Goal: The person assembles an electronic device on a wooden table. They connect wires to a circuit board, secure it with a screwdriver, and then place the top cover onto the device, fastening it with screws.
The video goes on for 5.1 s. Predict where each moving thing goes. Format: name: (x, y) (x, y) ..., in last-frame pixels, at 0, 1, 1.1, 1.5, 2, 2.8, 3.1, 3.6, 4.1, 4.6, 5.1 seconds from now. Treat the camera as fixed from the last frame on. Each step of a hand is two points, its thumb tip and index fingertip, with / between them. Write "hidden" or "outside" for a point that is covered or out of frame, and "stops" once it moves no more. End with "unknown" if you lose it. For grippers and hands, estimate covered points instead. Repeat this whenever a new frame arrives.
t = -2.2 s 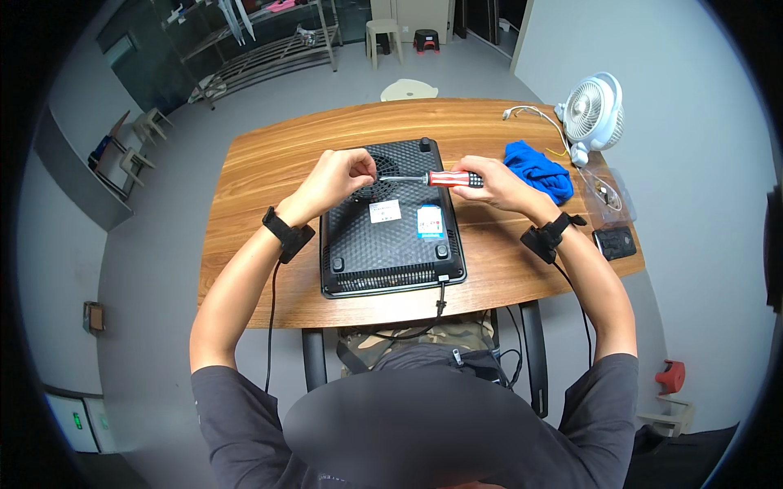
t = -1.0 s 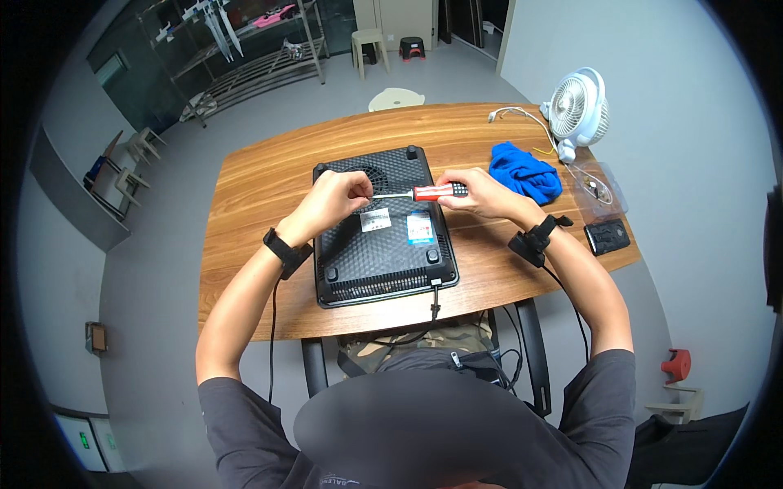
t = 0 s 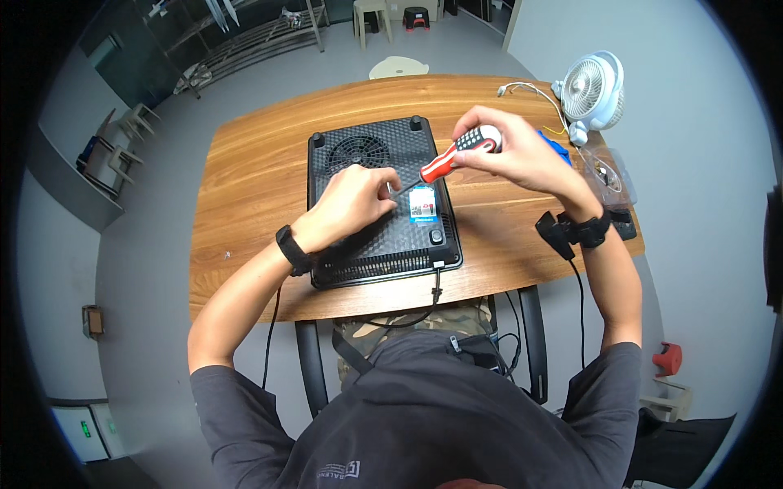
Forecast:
red-handled screwdriver: (445, 163) (488, 219) (486, 221) (480, 223) (473, 224) (470, 225) (470, 225) (473, 217) (466, 228) (465, 233) (466, 238)
small metal screw: (394, 197) (462, 260) (463, 260) hidden hidden hidden hidden hidden hidden hidden hidden
left hand: (392, 204)/(395, 189) (427, 267)/(452, 220) stops
right hand: (457, 160)/(460, 144) (492, 235)/(488, 204) (488, 238)/(485, 206) (480, 243)/(474, 213) (467, 246)/(459, 215) (465, 238)/(468, 202) (461, 233)/(471, 196) (463, 215)/(488, 194) (449, 225)/(479, 209) (471, 241)/(466, 210) (472, 243)/(461, 217)

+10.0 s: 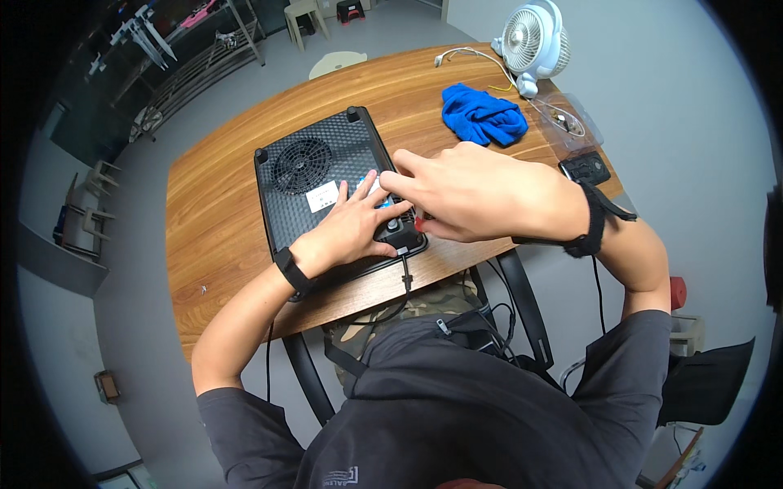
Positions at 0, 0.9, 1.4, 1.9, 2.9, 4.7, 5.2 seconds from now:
red-handled screwdriver: (422, 220) hidden hidden (420, 225) (423, 211) (313, 213) (282, 239)
small metal screw: (204, 290) (204, 290) (204, 290) (204, 290) (203, 287) (258, 284) (259, 286)
right hand: (422, 213)/(407, 186) (421, 226)/(418, 194) (421, 231)/(437, 203) (423, 230)/(436, 209) (422, 222)/(437, 197) (339, 217)/(331, 181) (292, 254)/(287, 218)

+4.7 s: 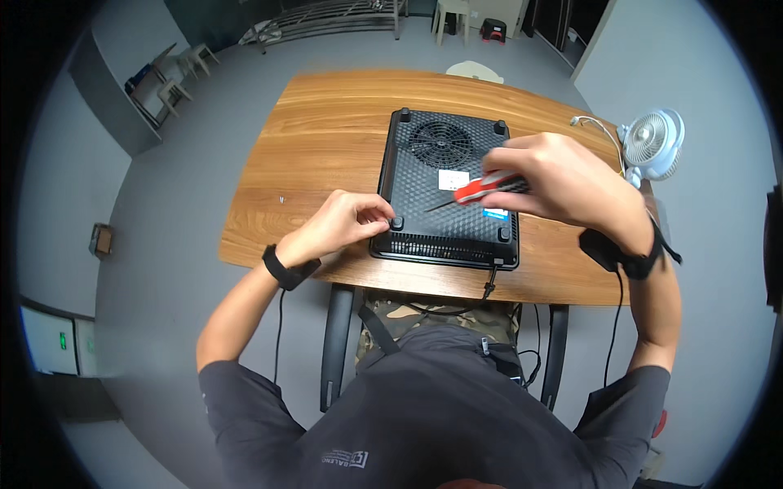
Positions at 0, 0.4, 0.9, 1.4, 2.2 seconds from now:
red-handled screwdriver: (477, 189) (430, 196) (430, 195) (429, 196) (396, 208)
left hand: (386, 226)/(389, 217) (380, 231)/(386, 221) (379, 230)/(384, 220) (377, 231)/(384, 220) (356, 226)/(384, 211)
right hand: (501, 206)/(506, 174) (437, 213)/(442, 181) (437, 211)/(444, 183) (437, 209)/(445, 185) (404, 222)/(406, 195)

